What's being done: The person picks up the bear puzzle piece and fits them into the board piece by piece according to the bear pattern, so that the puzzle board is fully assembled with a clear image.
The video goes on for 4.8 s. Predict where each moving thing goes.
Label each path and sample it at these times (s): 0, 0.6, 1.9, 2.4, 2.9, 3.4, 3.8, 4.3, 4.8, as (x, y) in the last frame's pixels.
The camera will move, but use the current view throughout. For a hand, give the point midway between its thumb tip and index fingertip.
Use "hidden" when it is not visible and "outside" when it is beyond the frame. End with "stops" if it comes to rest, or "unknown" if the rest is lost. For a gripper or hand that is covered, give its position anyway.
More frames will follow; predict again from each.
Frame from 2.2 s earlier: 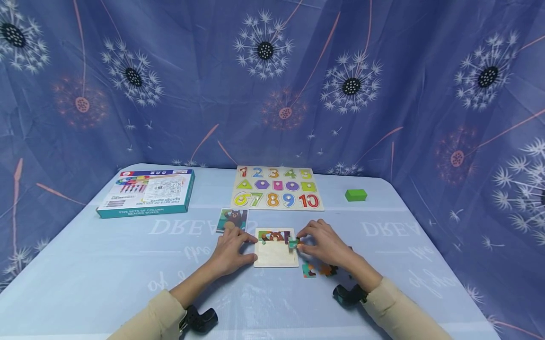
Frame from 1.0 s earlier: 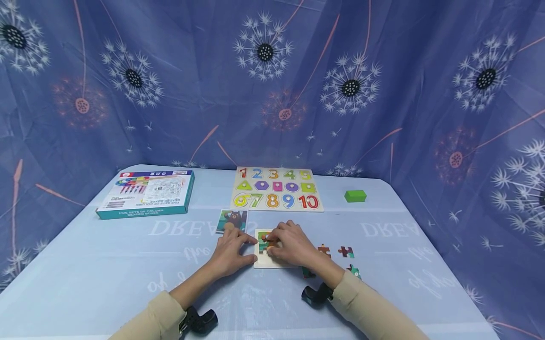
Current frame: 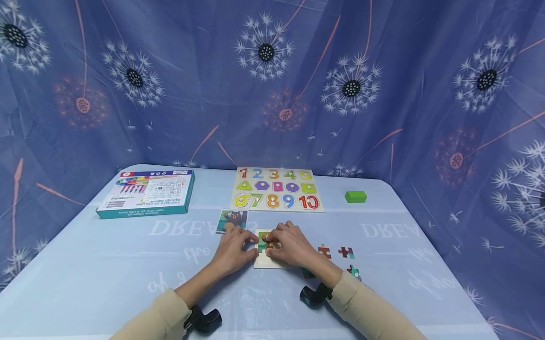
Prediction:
brown bear-chest jigsaw piece: (324, 251) (324, 251) (324, 251) (324, 251) (324, 251) (325, 252) (325, 252) (325, 251) (314, 247)
right hand: (266, 249) (267, 250) (280, 246) (302, 246) (319, 252) (329, 255) (330, 256) (330, 255) (320, 250)

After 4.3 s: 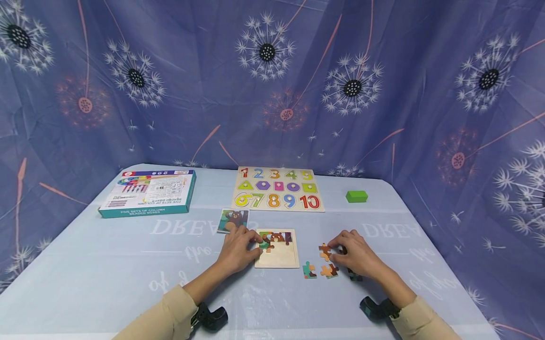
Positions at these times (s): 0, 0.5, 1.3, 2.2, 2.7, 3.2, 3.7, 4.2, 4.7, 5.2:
brown bear-chest jigsaw piece: (325, 251) (315, 246) (284, 241) (276, 245) stops
left hand: (260, 250) (260, 250) (260, 249) (260, 250) (260, 250) (270, 249) stops
right hand: (331, 255) (320, 250) (288, 243) (281, 249) (280, 250) (280, 250) (281, 251) (280, 251) (286, 248) (312, 244)

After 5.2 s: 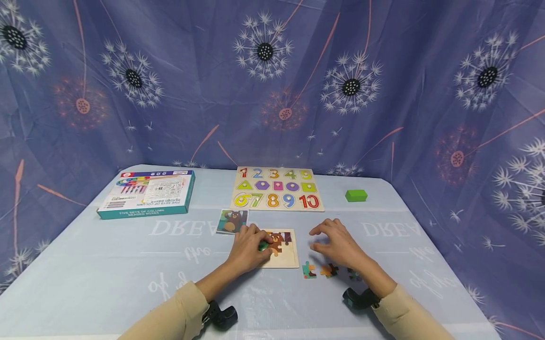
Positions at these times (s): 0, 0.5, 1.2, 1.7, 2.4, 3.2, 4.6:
dark brown and teal jigsaw edge piece: hidden hidden (347, 252) (347, 252) (334, 245) (299, 241) (290, 246)
right hand: (311, 244) (338, 248) (354, 254) (354, 255) (340, 249) (304, 245) (290, 250)

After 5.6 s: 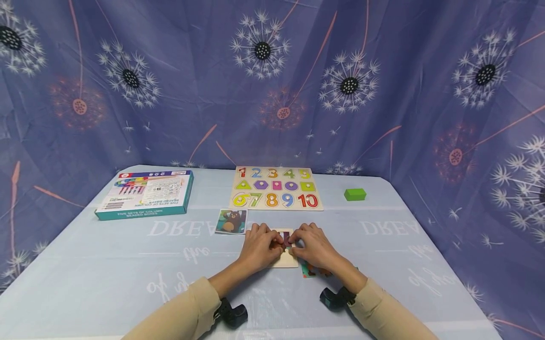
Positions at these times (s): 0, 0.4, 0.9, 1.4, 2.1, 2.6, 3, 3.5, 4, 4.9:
teal corner jigsaw piece with bear foot: (308, 270) (308, 270) (308, 270) (308, 270) (308, 270) (308, 270) (308, 270) (308, 270) (309, 270) (297, 262)
left hand: (281, 249) (280, 250) (267, 252) (254, 259) stops
right hand: (291, 250) (291, 251) (291, 251) (290, 251) (292, 251) (304, 260) (310, 271) (313, 277) (313, 277) (302, 268)

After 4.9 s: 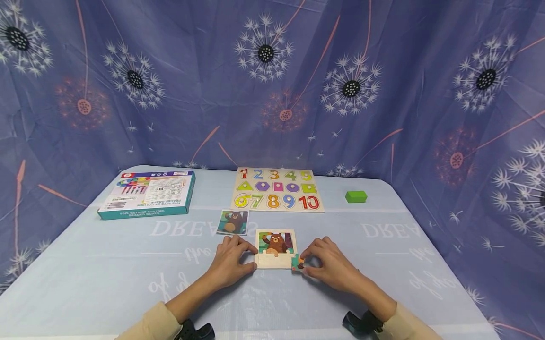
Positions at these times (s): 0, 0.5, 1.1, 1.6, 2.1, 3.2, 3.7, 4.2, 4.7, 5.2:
teal corner jigsaw piece with bear foot: (298, 263) (281, 256) (267, 256) stops
right hand: (303, 269) (284, 260) (271, 261) (268, 262) (268, 262) (268, 264) (268, 264) (279, 260) (303, 259) (324, 269)

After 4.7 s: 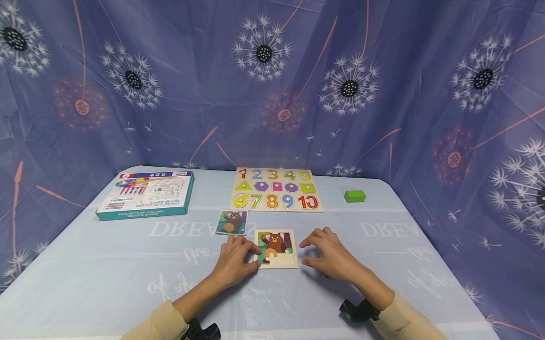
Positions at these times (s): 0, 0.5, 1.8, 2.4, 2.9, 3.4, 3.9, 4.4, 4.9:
orange and brown bear-belly jigsaw piece: (332, 268) (332, 268) (328, 271) (314, 263) (293, 256) (275, 256) stops
left hand: (258, 263) (258, 263) (258, 263) (259, 263) (259, 263) (259, 263) (259, 263) (261, 261) (270, 260)
right hand: (302, 259) (323, 268) (332, 275) (320, 267) (299, 260) (283, 261) stops

